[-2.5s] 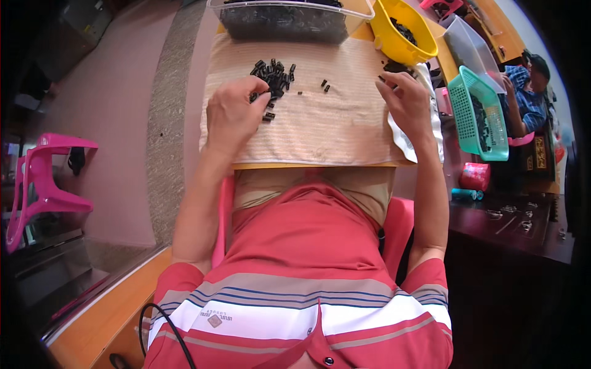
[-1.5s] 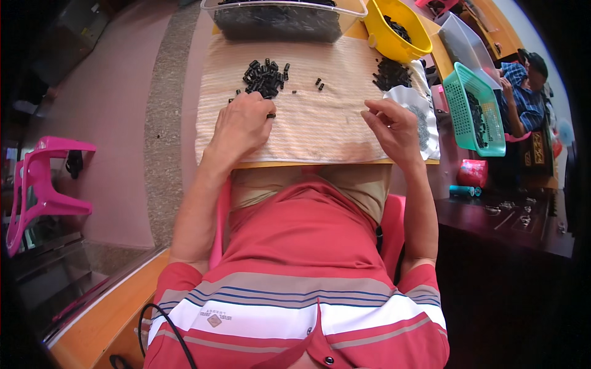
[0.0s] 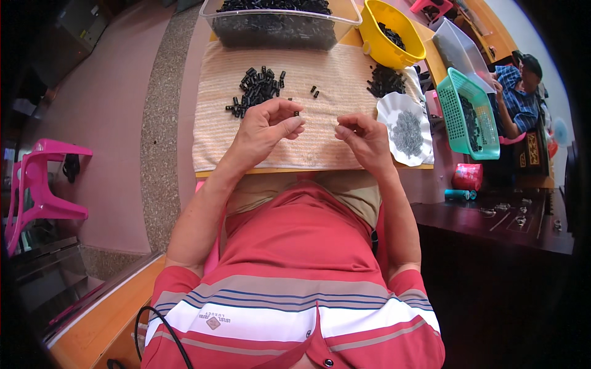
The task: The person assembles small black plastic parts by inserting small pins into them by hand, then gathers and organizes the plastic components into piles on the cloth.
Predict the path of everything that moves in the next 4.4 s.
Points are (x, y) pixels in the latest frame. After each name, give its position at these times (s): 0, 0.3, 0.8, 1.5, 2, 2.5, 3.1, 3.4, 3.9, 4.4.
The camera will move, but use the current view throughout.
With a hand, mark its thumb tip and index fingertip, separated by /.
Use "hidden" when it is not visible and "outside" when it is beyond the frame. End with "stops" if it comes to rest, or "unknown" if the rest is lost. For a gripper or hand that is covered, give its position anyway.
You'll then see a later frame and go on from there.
black plastic sleeve: (296, 113) (294, 113) (297, 113) (308, 126) (312, 140) (311, 136) (309, 128) (307, 125) (308, 124) (311, 131)
small black plastic pin: (316, 94) (316, 94) (316, 94) (316, 94) (316, 94) (316, 94) (317, 103) (318, 107) (319, 115) (314, 130)
tiny metal spring: (335, 122) (334, 126) (333, 127) (323, 129) (315, 140) hidden hidden hidden hidden hidden
left hand: (298, 119)/(301, 110) (296, 119)/(299, 108) (299, 119)/(301, 110) (309, 132)/(307, 121) (314, 147)/(308, 138) (312, 144)/(306, 135) (310, 133)/(302, 128) (308, 131)/(301, 128) (309, 131)/(301, 126) (310, 135)/(304, 127)
right hand: (338, 128)/(339, 122) (335, 130)/(337, 127) (334, 130)/(336, 128) (327, 130)/(329, 126) (317, 145)/(318, 140) (317, 142)/(313, 136) (319, 95)/(323, 90) (320, 98)/(322, 95) (324, 113)/(318, 114) (320, 128)/(314, 127)

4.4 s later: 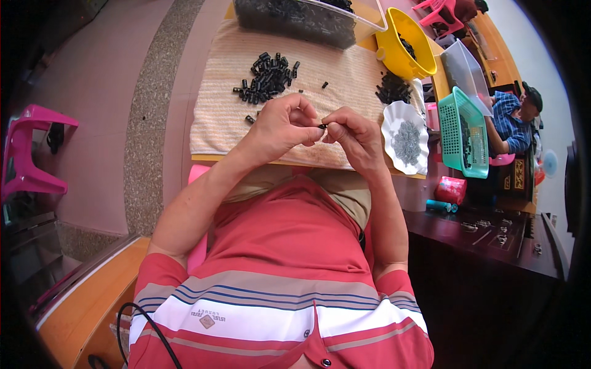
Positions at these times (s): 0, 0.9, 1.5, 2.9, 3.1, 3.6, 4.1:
black plastic sleeve: (319, 126) (316, 138) (319, 131) hidden hidden hidden hidden
small black plastic pin: (324, 126) (320, 139) (322, 131) hidden hidden hidden hidden
left hand: (319, 131)/(313, 122) (322, 140)/(313, 129) (318, 133)/(306, 125) (288, 105)/(280, 97) (275, 98)/(269, 91) (263, 113)/(262, 104) (282, 109)/(286, 99)
right hand: (329, 125)/(323, 123) (323, 134)/(328, 134) (323, 133)/(325, 125) (392, 75)/(402, 69) (414, 55)/(425, 48) (364, 103)/(368, 96) (363, 112)/(366, 105)

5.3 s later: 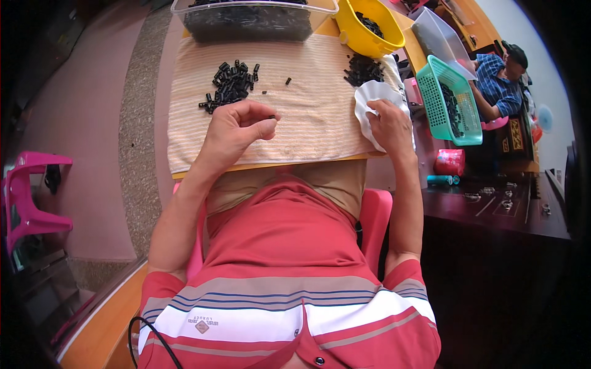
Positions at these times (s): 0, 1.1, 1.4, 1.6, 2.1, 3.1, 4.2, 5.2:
tiny metal spring: hidden hidden hidden hidden hidden (374, 115) (345, 113) (283, 123)
right hand: (370, 112)/(370, 105) (372, 112)/(370, 106) (374, 116)/(372, 111) (372, 116)/(370, 113) (371, 117)/(368, 117) (374, 118)/(376, 114) (344, 118)/(347, 114) (282, 134)/(286, 124)

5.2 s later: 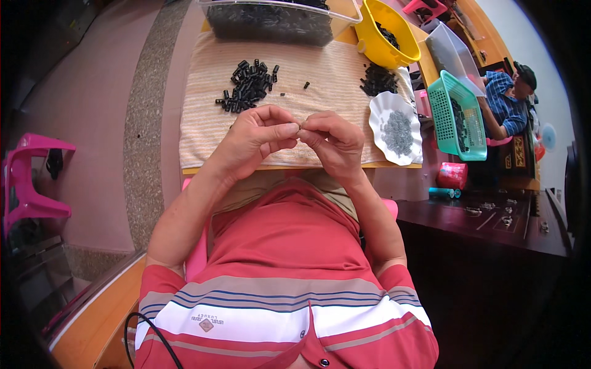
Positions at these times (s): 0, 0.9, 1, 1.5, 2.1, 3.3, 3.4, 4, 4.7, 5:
black plastic sleeve: (298, 125) (297, 125) (297, 127) (296, 129) (294, 126) (299, 133) (299, 135) (301, 148) stops
small black plastic pin: (307, 85) (307, 85) (307, 85) (307, 85) (306, 87) (302, 133) (303, 135) (304, 147) stops
left hand: (291, 124)/(292, 120) (287, 123)/(287, 122) (288, 125)/(287, 123) (296, 135)/(290, 130) (295, 130)/(294, 124) (299, 138)/(294, 126) (299, 141)/(292, 128) (301, 154)/(293, 142) (303, 150)/(289, 143) (302, 144)/(283, 144)
right hand: (299, 137)/(304, 128) (298, 135)/(299, 124) (301, 134)/(300, 122) (305, 132)/(298, 123) (312, 90)/(311, 85) (308, 135)/(306, 130) (307, 139)/(306, 134) (308, 146)/(304, 146) (307, 145)/(309, 142) (304, 139)/(311, 140)

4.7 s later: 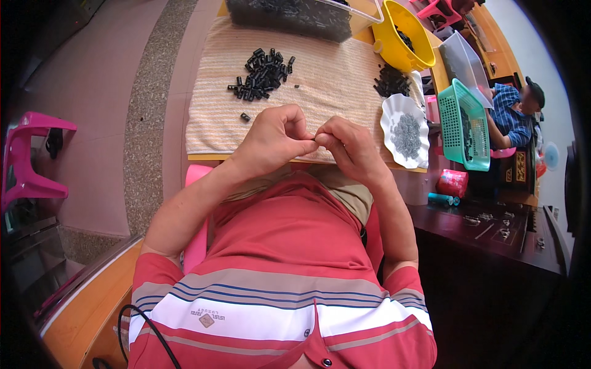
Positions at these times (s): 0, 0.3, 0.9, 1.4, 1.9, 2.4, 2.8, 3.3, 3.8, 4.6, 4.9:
black plastic sleeve: (313, 139) (314, 138) (315, 135) (317, 133) (316, 129) (316, 128) (410, 59) hidden hidden hidden hidden
small black plastic pin: (315, 139) (316, 138) (319, 135) (321, 133) (319, 128) (320, 129) (414, 56) hidden hidden hidden hidden
left hand: (315, 144)/(302, 136) (313, 138)/(295, 137) (313, 137)/(298, 134) (315, 138)/(302, 131) (315, 134)/(301, 127) (314, 135)/(301, 128) (313, 130)/(306, 125) (404, 297)/(409, 296) (443, 343)/(433, 329) (382, 261)/(382, 253) (378, 232)/(361, 230)
right hand: (319, 140)/(321, 137) (316, 133)/(323, 135) (317, 133)/(320, 133) (316, 143)/(320, 127) (310, 136)/(317, 120) (312, 139)/(317, 121) (398, 62)/(411, 51) (410, 53)/(414, 50) (313, 79)/(314, 70) (291, 87)/(290, 82) (292, 89)/(290, 84)

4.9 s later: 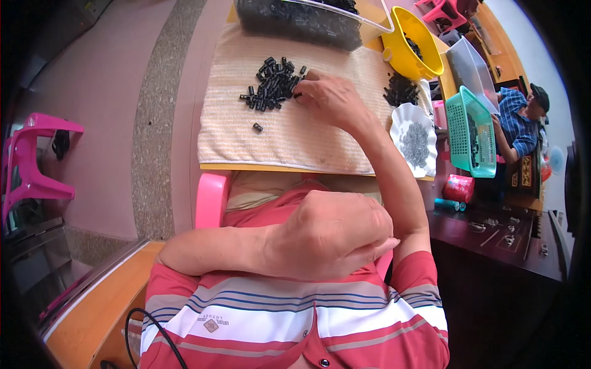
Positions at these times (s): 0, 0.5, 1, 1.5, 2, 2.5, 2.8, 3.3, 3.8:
small black plastic pin: (297, 96) (328, 96) (332, 88) hidden hidden hidden hidden hidden hidden
left hand: (387, 244)/(373, 243) (348, 170)/(332, 171) (333, 157)/(322, 154) (327, 155)/(319, 150) (325, 157)/(317, 151) (325, 158)/(317, 153) (325, 159)/(318, 154) (322, 159)/(315, 154) (315, 156)/(311, 153)
right hand: (304, 98)/(301, 93) (330, 100)/(331, 94) (331, 92)/(330, 83) (326, 90)/(324, 80) (315, 99)/(306, 86) (303, 100)/(297, 86) (302, 101)/(293, 85) (301, 103)/(293, 88) (300, 104)/(293, 92)

